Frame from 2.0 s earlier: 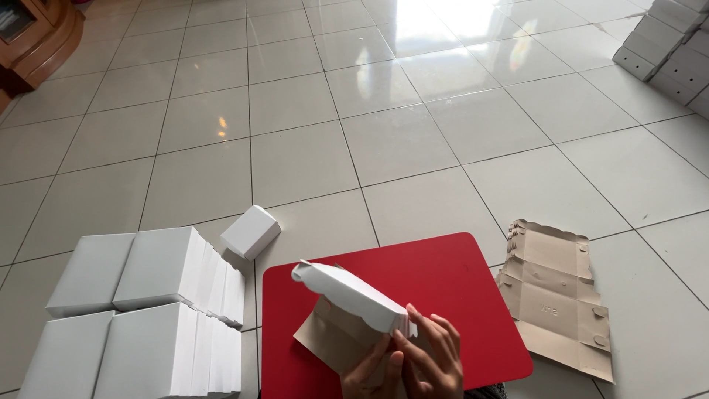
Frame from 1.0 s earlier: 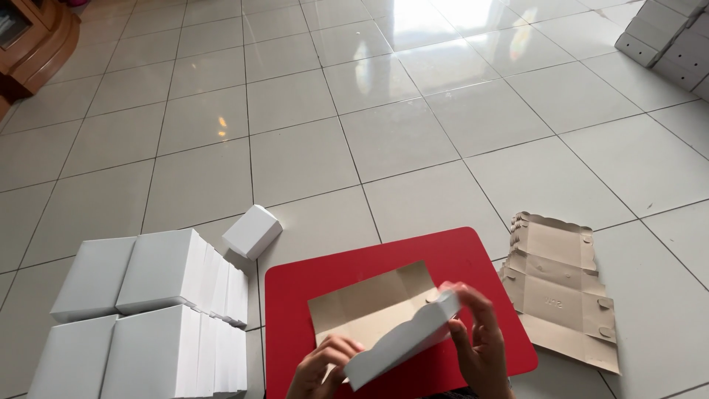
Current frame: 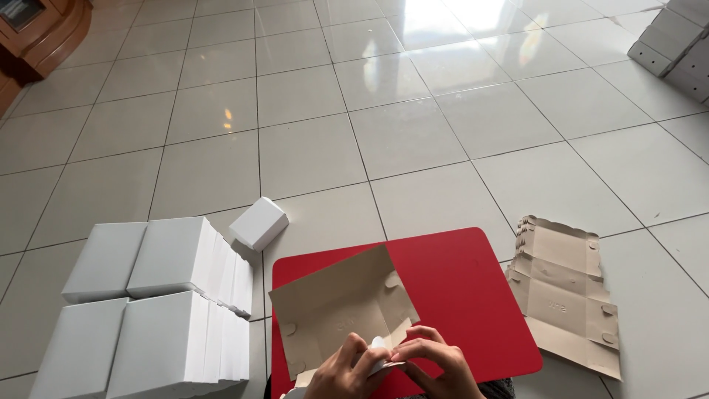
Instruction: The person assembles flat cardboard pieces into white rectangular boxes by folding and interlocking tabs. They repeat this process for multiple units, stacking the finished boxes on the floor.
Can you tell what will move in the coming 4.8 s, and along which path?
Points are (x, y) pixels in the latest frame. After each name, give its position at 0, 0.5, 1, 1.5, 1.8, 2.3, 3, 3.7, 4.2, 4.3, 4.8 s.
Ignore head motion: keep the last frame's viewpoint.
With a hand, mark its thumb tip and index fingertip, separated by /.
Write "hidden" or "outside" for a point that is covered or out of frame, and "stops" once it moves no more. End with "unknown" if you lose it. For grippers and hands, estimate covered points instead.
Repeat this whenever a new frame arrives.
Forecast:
white folding cardboard box with brown interior: (343, 321) (356, 320) (362, 322) (387, 314) (394, 288) (388, 293) (384, 293) (356, 306) (348, 303) (352, 304) (359, 309)
left hand: (391, 360)/(387, 358) (407, 367)/(401, 348) (418, 374)/(417, 343) (417, 382)/(434, 376) (379, 368)/(387, 357) (379, 374)/(370, 337) (388, 341)/(387, 334) (376, 350)/(388, 326) (365, 338)/(367, 336) (370, 339)/(371, 337) (378, 341)/(377, 345)
right hand: (397, 364)/(394, 359) (402, 355)/(400, 352) (408, 357)/(396, 342) (403, 384)/(394, 381) (386, 366)/(380, 361) (464, 315)/(475, 288) (477, 276)/(469, 265) (389, 360)/(391, 319) (404, 374)/(418, 355) (400, 370)/(414, 341) (391, 364)/(400, 359)

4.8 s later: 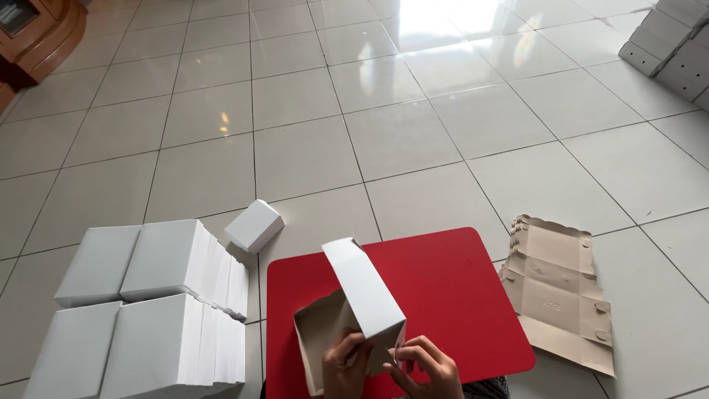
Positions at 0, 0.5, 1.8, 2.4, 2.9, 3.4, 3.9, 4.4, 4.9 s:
white folding cardboard box with brown interior: (352, 308) (351, 309) (357, 313) (353, 312) (356, 311) (333, 319) (331, 315) (330, 318) (336, 313)
left hand: (372, 340)/(371, 344) (383, 344)/(383, 349) (381, 350)/(387, 349) (389, 350)/(389, 348) (382, 354)/(383, 348) (380, 351)/(378, 352) (376, 345)/(378, 340) (376, 343)/(378, 343) (377, 339)/(382, 326)
right hand: (384, 362)/(393, 357) (393, 348)/(400, 358) (398, 346)/(407, 359) (390, 348)/(399, 350) (398, 341)/(407, 343) (390, 352)/(390, 345) (387, 344)/(388, 342) stops

